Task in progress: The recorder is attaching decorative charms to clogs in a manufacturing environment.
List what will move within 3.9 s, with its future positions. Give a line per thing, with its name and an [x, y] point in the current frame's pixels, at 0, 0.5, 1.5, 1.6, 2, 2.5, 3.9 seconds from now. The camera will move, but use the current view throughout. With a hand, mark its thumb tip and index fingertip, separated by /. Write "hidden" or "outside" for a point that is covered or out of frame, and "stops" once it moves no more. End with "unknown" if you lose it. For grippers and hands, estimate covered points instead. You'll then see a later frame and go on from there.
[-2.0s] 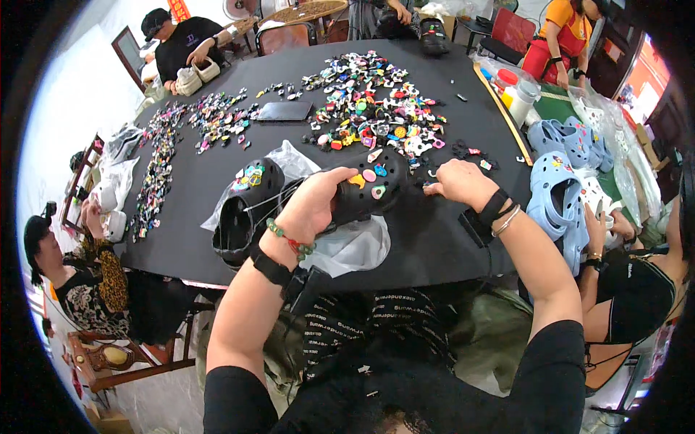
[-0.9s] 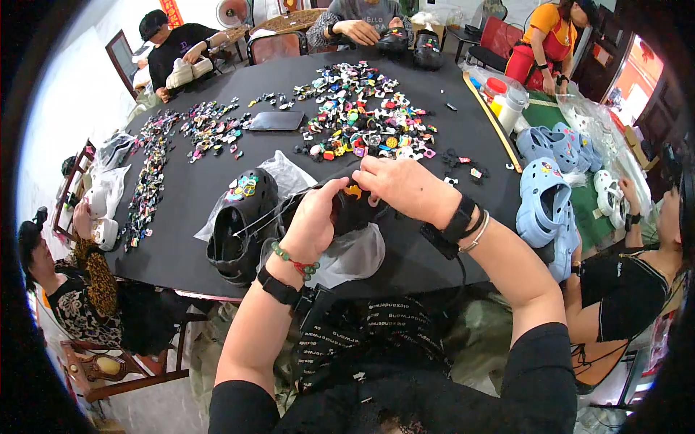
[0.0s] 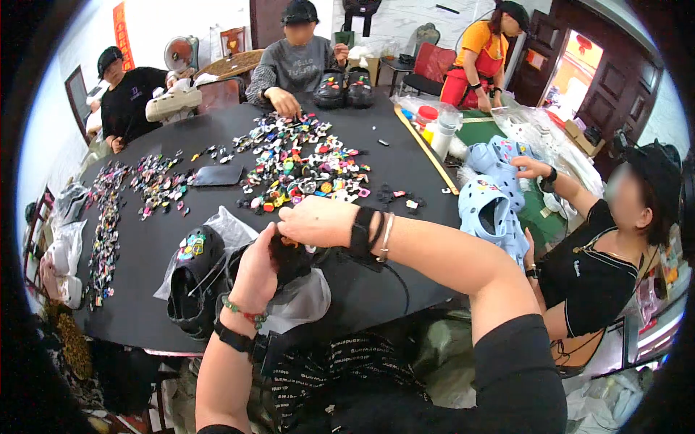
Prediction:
black clog with yellow charm: [286, 258] [287, 257] [294, 258] [289, 259] [291, 257] [292, 258] [293, 244]
left hand: [271, 228]/[285, 227] [274, 229]/[286, 228] [278, 237]/[292, 233] [280, 235]/[291, 233] [280, 228]/[288, 227] [285, 231]/[295, 232] [291, 244]/[284, 250]
right hand: [293, 238]/[297, 232] [297, 235]/[299, 229] [311, 246]/[306, 236] [312, 246]/[306, 239] [313, 238]/[300, 238] [312, 238]/[311, 224] [361, 223]/[374, 217]

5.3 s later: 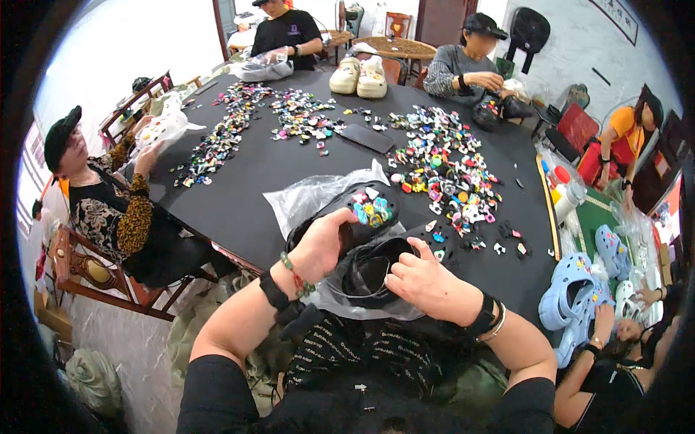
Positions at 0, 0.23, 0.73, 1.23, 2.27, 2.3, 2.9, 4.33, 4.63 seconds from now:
black clog with teal charms: [347, 220] [355, 224] [354, 213] [351, 213] [351, 207] [353, 206] [362, 206] [357, 204] [356, 205]
left hand: [355, 213]/[364, 214] [362, 216]/[368, 219] [371, 208]/[380, 210] [375, 208]/[381, 215] [367, 192]/[372, 196] [369, 193]/[373, 198] [375, 195]/[380, 197] [367, 182]/[375, 187] [368, 181]/[377, 187]
right hand: [405, 286]/[398, 284] [407, 298]/[398, 288] [399, 220]/[403, 206] [394, 216]/[399, 199] [407, 220]/[412, 213] [414, 216]/[420, 209] [428, 209]/[435, 198] [391, 217]/[409, 207] [396, 216]/[401, 192]

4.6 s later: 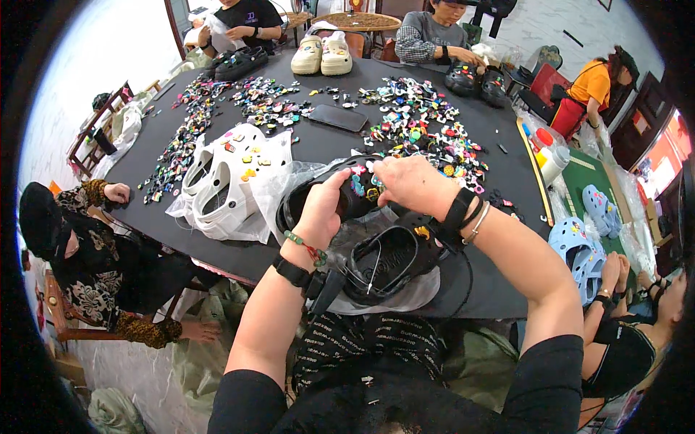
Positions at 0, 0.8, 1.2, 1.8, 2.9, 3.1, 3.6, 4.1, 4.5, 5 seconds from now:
black clog with yellow charm: [395, 256] [395, 256] [395, 256] [395, 256] [395, 256] [395, 256] [395, 256] [409, 237] [407, 239] [405, 243]
black clog with teal charms: [337, 195] [334, 193] [337, 193] [334, 194] [339, 191] [341, 191] [337, 198] [335, 202] [328, 214] [319, 221]
left hand: [347, 168]/[356, 172] [345, 167]/[352, 169] [344, 166]/[350, 168] [345, 166]/[349, 167] [344, 155]/[354, 161] [342, 153]/[355, 164] [317, 157]/[351, 165] [316, 166]/[346, 175] [311, 184]/[338, 194] [299, 236]/[321, 229]
right hand: [381, 201]/[384, 174] [374, 197]/[376, 193] [372, 193]/[376, 183] [381, 196]/[385, 192] [421, 179]/[432, 173] [439, 178]/[448, 174] [371, 295]/[368, 245] [342, 265]/[338, 226] [334, 260]/[330, 233] [329, 271]/[332, 245]

